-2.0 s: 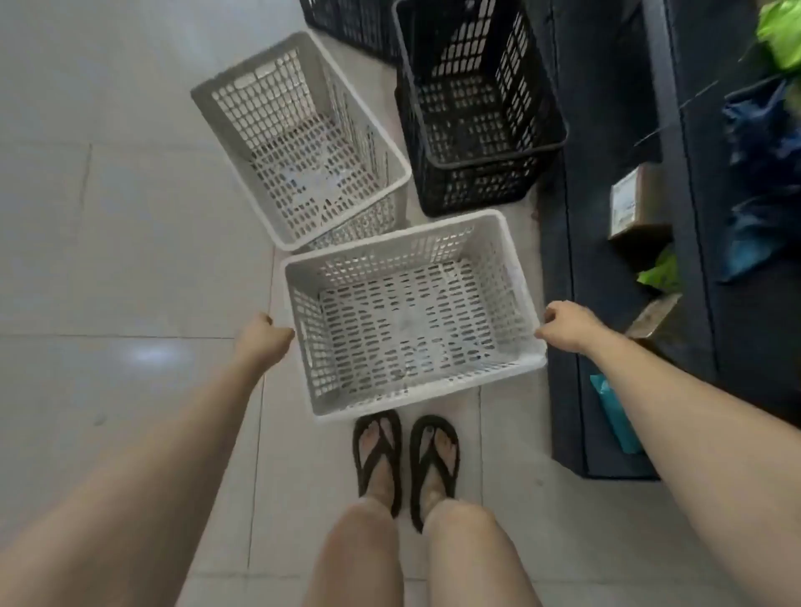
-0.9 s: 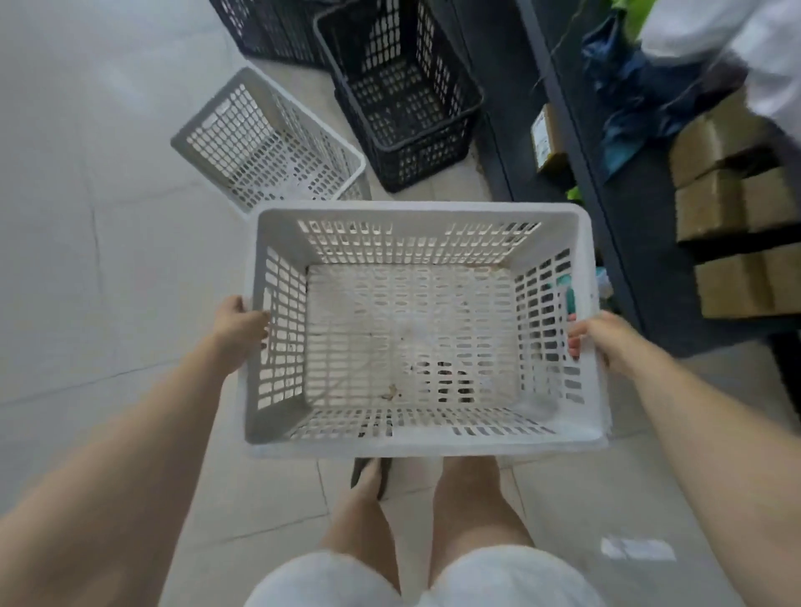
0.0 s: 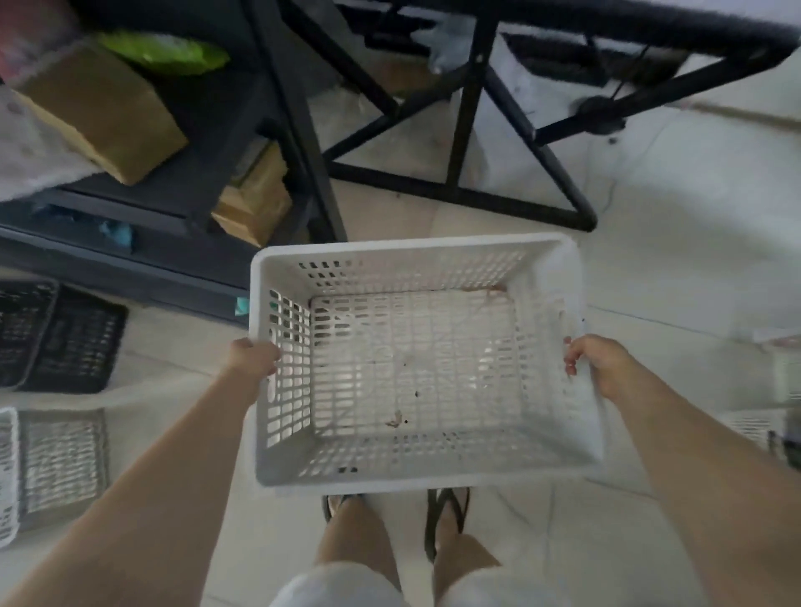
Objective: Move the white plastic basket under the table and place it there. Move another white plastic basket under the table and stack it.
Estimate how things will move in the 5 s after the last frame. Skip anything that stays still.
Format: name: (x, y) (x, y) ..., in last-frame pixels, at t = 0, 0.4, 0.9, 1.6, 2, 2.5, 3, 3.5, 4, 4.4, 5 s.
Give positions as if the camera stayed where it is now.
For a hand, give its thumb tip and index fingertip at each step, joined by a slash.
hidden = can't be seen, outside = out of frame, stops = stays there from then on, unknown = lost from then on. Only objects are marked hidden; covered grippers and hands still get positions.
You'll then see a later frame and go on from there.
white plastic basket: (419, 360) (459, 280) (445, 253) (444, 238) (434, 268) stops
white plastic basket: (48, 469) (48, 469) (48, 469) (48, 469) (48, 469) (48, 469) (48, 469) (48, 469) (48, 469) (48, 469) outside
left hand: (275, 357)/(262, 351) (358, 217)/(350, 217) (382, 203)/(378, 204) (389, 163)/(387, 164) (349, 145)/(351, 149) outside/(13, 389) outside outside outside outside outside
right hand: (573, 365)/(564, 350) (593, 281)/(591, 274) (524, 244)/(527, 237) (505, 198)/(505, 205) (481, 147)/(484, 156) (212, 253)/(224, 253) outside outside outside outside outside

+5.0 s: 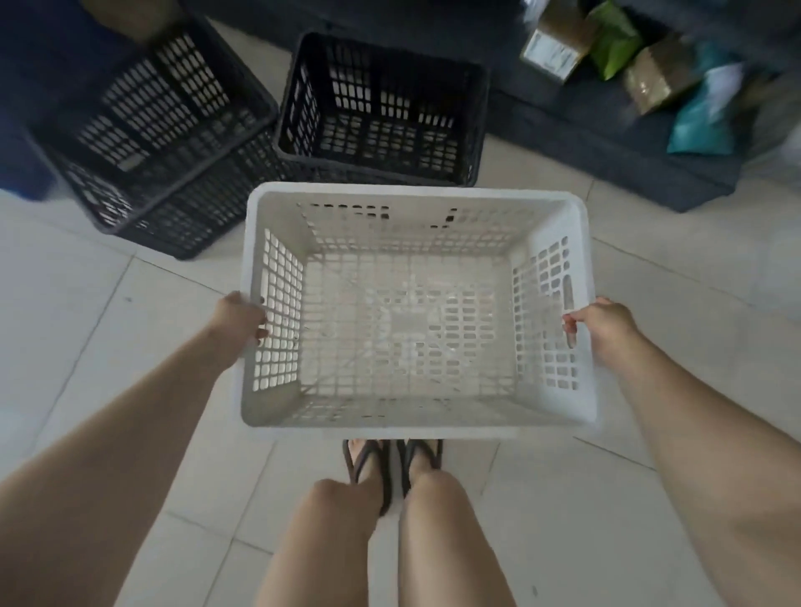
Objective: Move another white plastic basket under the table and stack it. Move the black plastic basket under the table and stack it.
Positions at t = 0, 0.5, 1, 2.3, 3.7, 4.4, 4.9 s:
white plastic basket: (416, 313) (686, 342) outside outside outside stops
left hand: (259, 315)/(261, 307) (525, 229)/(543, 233) outside outside outside outside outside
right hand: (573, 327)/(570, 309) outside outside outside outside outside outside

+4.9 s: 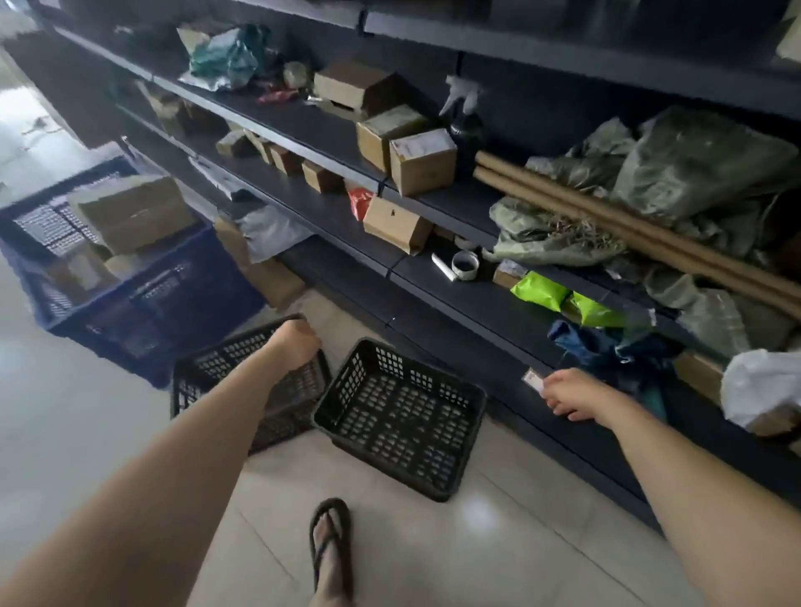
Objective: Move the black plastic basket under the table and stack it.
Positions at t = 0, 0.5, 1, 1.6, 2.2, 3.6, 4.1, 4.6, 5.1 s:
black plastic basket: (400, 417) (400, 417) (407, 421) (519, 539) outside outside outside outside outside
left hand: (313, 344)/(317, 342) (333, 346)/(336, 349) (341, 367)/(339, 370) (461, 384)/(453, 383) outside outside outside outside unknown
right hand: (543, 391)/(540, 390) (482, 419)/(483, 424) (484, 458)/(480, 451) outside unknown

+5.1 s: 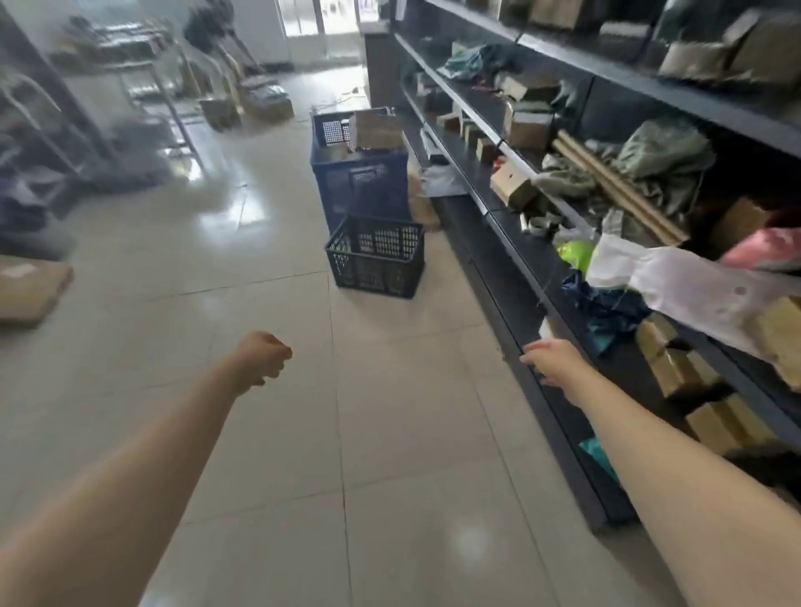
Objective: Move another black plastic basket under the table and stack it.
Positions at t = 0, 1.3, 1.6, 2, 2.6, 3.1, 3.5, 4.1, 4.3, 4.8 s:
black plastic basket: (377, 257) (377, 257) (377, 257) (377, 257) (379, 202) (390, 136) (432, 177) (561, 417) (684, 523) outside
left hand: (290, 355)/(290, 357) (301, 127)/(300, 133) (324, 151)/(323, 155) (337, 220)/(332, 222) (339, 187)/(333, 195) (355, 117)/(351, 124) (413, 136)/(415, 139) (550, 280)/(553, 275) (660, 328)/(658, 326) outside
right hand: (523, 361)/(520, 355) (406, 138)/(406, 139) (414, 163)/(413, 161) (413, 233)/(426, 242) (429, 204)/(432, 211) (451, 150)/(447, 145) (473, 204)/(473, 203) outside outside unknown

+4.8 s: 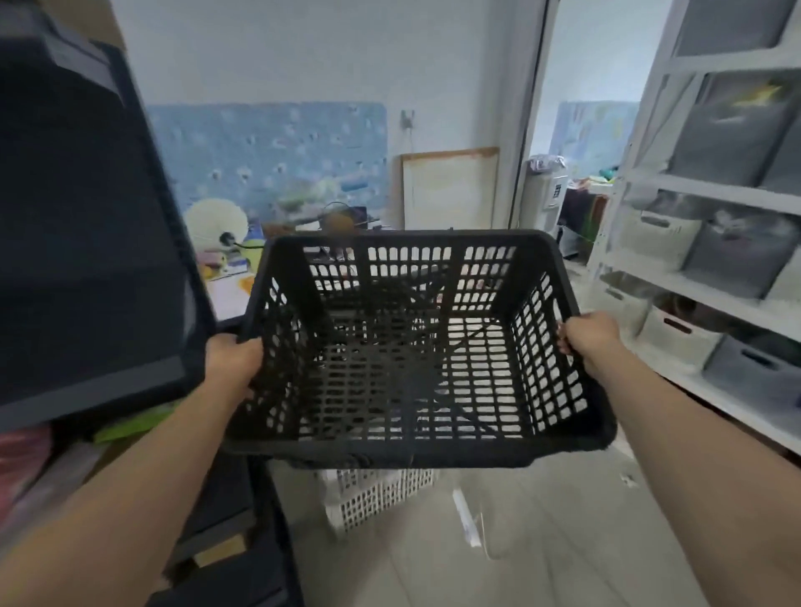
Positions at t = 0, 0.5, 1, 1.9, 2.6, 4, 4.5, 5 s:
black plastic basket: (419, 350) (392, 254) (368, 259) (363, 288) (364, 289) hidden hidden (363, 321)
left hand: (257, 340)/(259, 349) (286, 262)/(291, 264) (280, 253)/(281, 261) (342, 371)/(310, 361) (334, 366)/(305, 357) unknown
right hand: (567, 331)/(557, 328) (472, 225)/(470, 221) (423, 216)/(422, 221) (434, 330)/(435, 309) (437, 331)/(434, 309) unknown

